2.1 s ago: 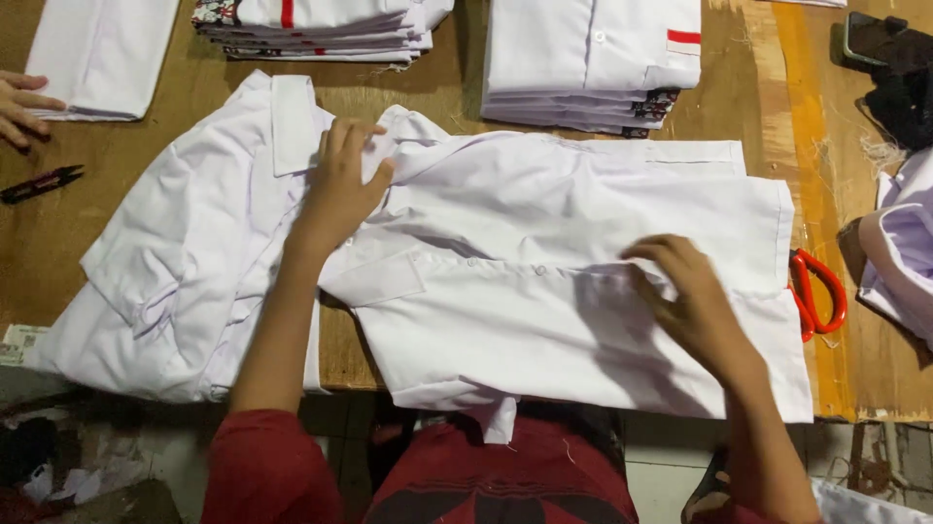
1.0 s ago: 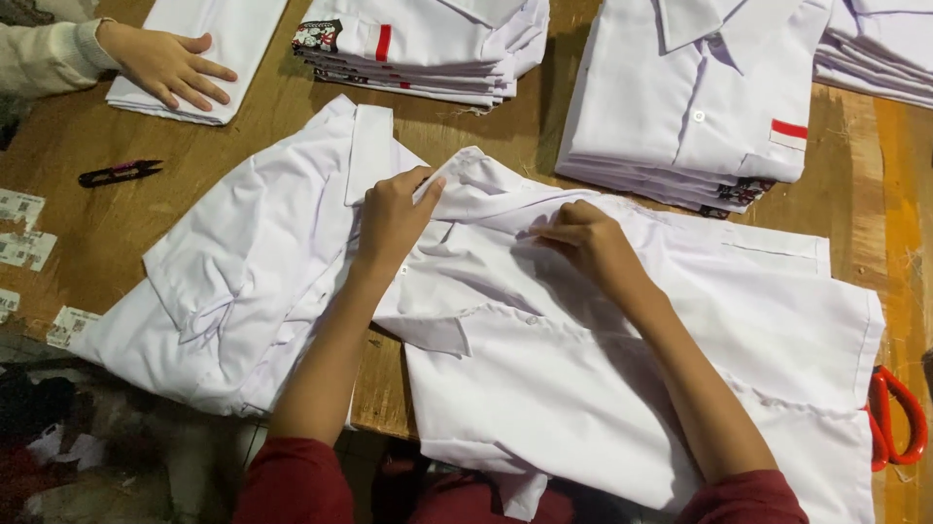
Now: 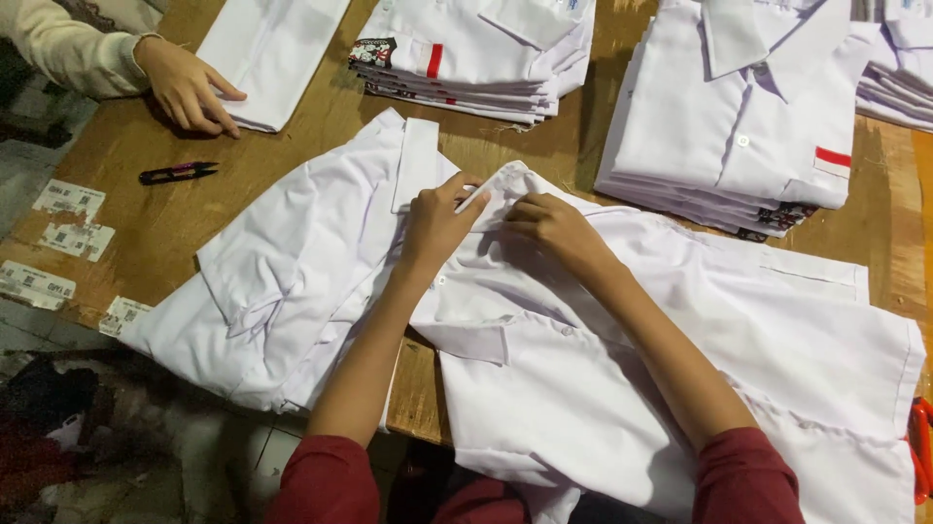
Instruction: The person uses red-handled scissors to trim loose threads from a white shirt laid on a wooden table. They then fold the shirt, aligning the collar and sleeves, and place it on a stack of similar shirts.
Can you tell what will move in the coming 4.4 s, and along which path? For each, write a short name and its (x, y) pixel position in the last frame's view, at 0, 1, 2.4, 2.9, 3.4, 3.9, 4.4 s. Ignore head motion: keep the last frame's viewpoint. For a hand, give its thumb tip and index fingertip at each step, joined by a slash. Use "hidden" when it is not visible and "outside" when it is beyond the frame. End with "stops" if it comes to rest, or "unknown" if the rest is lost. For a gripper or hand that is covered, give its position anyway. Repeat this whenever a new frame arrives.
white shirt with black crest patch: (634, 349) (651, 355) (660, 351) (662, 353) (660, 354) (650, 354) (642, 358)
left hand: (483, 196)/(479, 187) (493, 228)/(492, 211) (531, 293)/(525, 286) (532, 291)/(527, 282) (532, 267)/(534, 256) (494, 204)/(496, 187) (470, 205)/(503, 174)
right hand: (506, 233)/(510, 238) (524, 237)/(527, 227) (544, 308)/(559, 294) (576, 177)/(574, 174) (577, 193)/(570, 177) (563, 224)/(559, 203) (587, 233)/(592, 215)

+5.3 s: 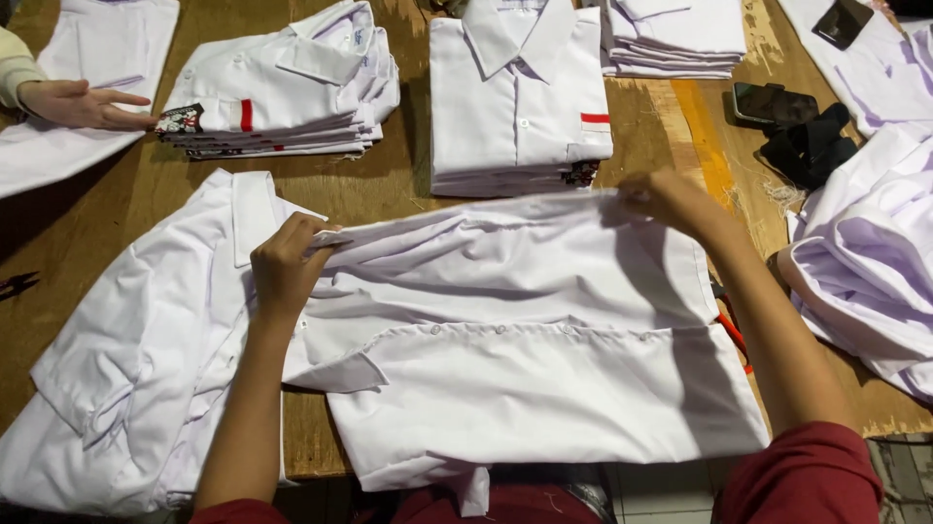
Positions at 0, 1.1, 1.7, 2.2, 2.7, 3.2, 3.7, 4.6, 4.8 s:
left hand: (342, 236)/(330, 235) (308, 301)/(344, 298) (404, 321)/(427, 309) (466, 326)/(453, 266) (428, 245)/(408, 212) (400, 230)/(404, 199) (404, 300)/(408, 274) (371, 294)/(358, 292) (378, 287)/(363, 288)
right hand: (623, 215)/(614, 205) (697, 306)/(682, 295) (623, 316)/(598, 304) (547, 337)/(536, 297) (524, 276)/(528, 271) (547, 264)/(551, 262) (510, 335)/(500, 319) (577, 305)/(566, 301) (576, 303)/(565, 299)

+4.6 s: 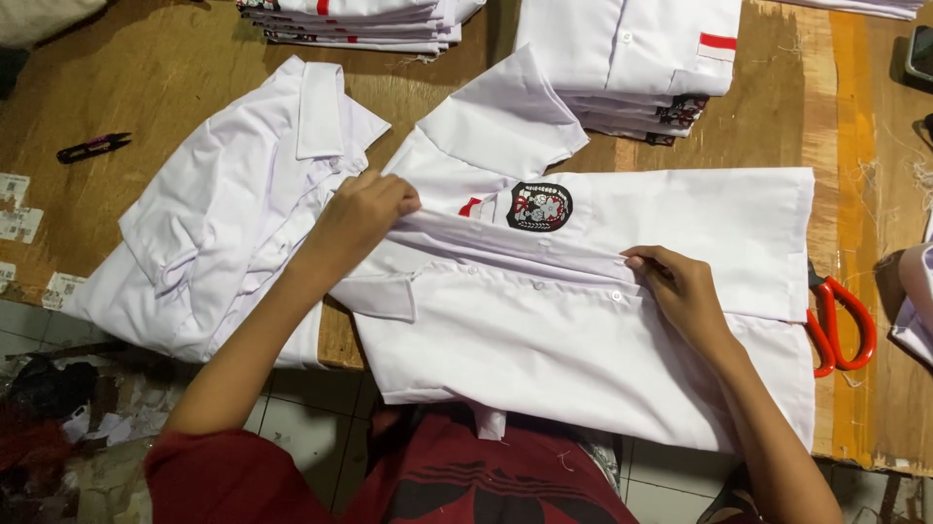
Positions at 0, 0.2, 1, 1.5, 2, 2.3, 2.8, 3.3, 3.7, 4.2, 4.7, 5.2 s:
white shirt with black crest patch: (569, 284) (569, 283) (571, 283) (572, 284) (573, 291) (566, 291) (570, 284) (553, 284) (544, 286) (552, 283) (546, 282) (544, 285)
red-handled scissors: (825, 295) (825, 295) (825, 295) (825, 295) (825, 295) (825, 295) (827, 302) (763, 279) (679, 234) (722, 233) (706, 253) (702, 253)
left hand: (418, 206)/(406, 202) (425, 200)/(412, 198) (487, 239)/(478, 234) (449, 181)/(455, 190) (490, 130)/(492, 131) (506, 274)/(503, 248) (589, 300)/(596, 288) (581, 242)/(583, 222) (572, 235)/(574, 215) (587, 210)/(583, 208) (586, 218)/(578, 207) (589, 209)/(578, 204)
right hand: (635, 261)/(624, 254) (635, 259)/(624, 252) (643, 288)/(635, 280) (638, 302)/(629, 292) (647, 338)/(632, 314) (804, 307)/(814, 287) (781, 319)/(824, 312) (752, 308)/(788, 273) (667, 279)/(691, 240) (695, 270)/(733, 228) (689, 288)/(720, 249) (695, 286)/(726, 246)

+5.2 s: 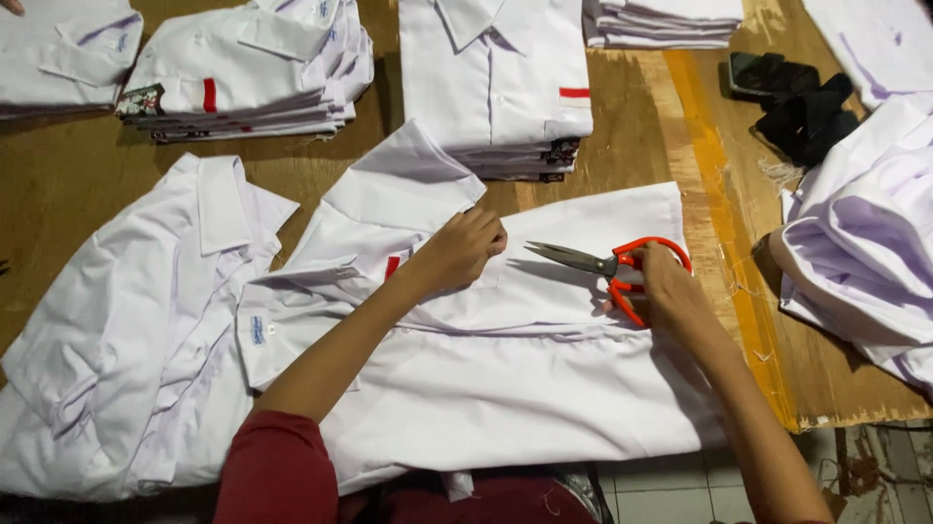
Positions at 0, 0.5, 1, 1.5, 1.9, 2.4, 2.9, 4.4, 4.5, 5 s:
red-handled scissors: (614, 268) (599, 276) (591, 277) (590, 274) (584, 270) (612, 228) (566, 258) (565, 260) stops
left hand: (506, 248)/(496, 245) (504, 242)/(493, 245) (498, 237)/(495, 244) (498, 236)/(493, 243) (497, 234)/(494, 243) (505, 181)/(510, 172) (479, 300)/(475, 287) (483, 290)/(472, 284) (484, 291)/(472, 281) (480, 285)/(469, 276)
right hand: (617, 299)/(633, 258) (600, 307)/(612, 271) (597, 308)/(605, 271) (601, 303)/(604, 270) (598, 301)/(600, 269) (600, 252)/(619, 232) (567, 284)/(577, 251) stops

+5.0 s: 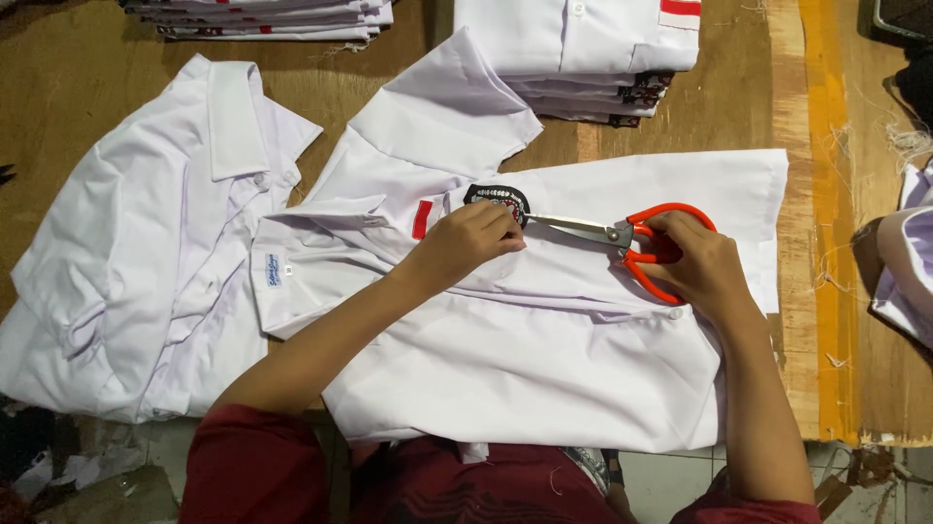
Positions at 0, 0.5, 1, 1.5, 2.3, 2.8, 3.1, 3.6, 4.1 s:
red-handled scissors: (628, 236) (629, 240) (633, 245) (631, 252) (637, 269) stops
left hand: (525, 248)/(512, 235) (523, 237)/(511, 230) (517, 249)/(511, 242) (513, 239)/(508, 240) (517, 248)/(509, 247) (515, 240)/(509, 248) (513, 233)/(509, 246) (515, 235)/(511, 246) (500, 226)/(512, 245)
right hand: (625, 262)/(646, 227) (627, 266)/(645, 231) (633, 269)/(650, 235) (643, 272)/(653, 239) (679, 302)/(668, 264) (662, 300)/(665, 275) (667, 302)/(673, 277) (652, 301)/(665, 278) (658, 303)/(668, 276)

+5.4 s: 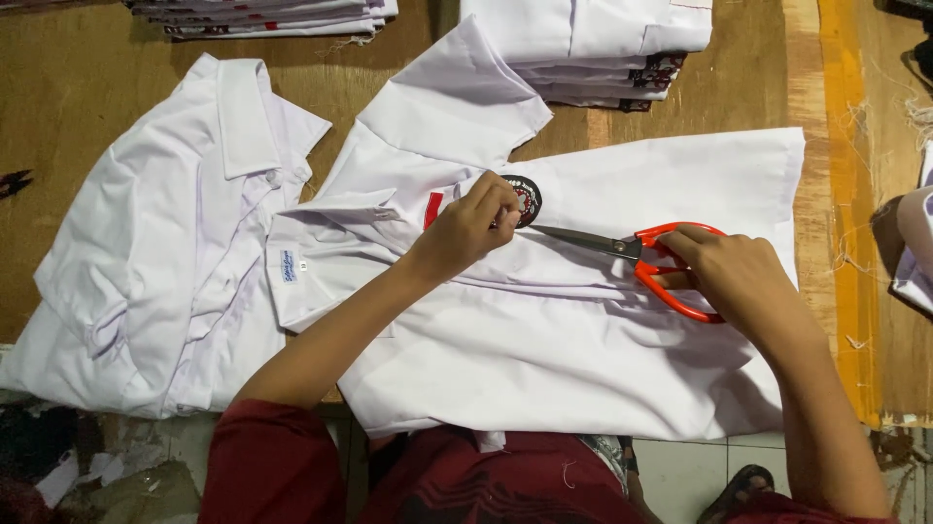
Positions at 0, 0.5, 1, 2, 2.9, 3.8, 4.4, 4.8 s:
white shirt with black crest patch: (532, 281) (536, 284) (542, 284) (532, 290) (556, 299) (547, 291) (534, 282) (532, 282)
red-handled scissors: (639, 250) (780, 239) (857, 254) (877, 253) stops
left hand: (509, 209)/(507, 210) (534, 262)/(531, 264) (535, 284)/(523, 281) (532, 285)/(519, 286) (694, 368)/(726, 306) (684, 349)/(707, 317) (681, 302)/(679, 303) (682, 304)/(687, 302)
right hand: (659, 275)/(678, 258) (769, 263)/(798, 240) (834, 279)/(856, 273) (755, 333)/(792, 311) (716, 352)/(771, 356) (680, 327)/(687, 323) (688, 306)/(688, 310) (698, 308)/(699, 308)

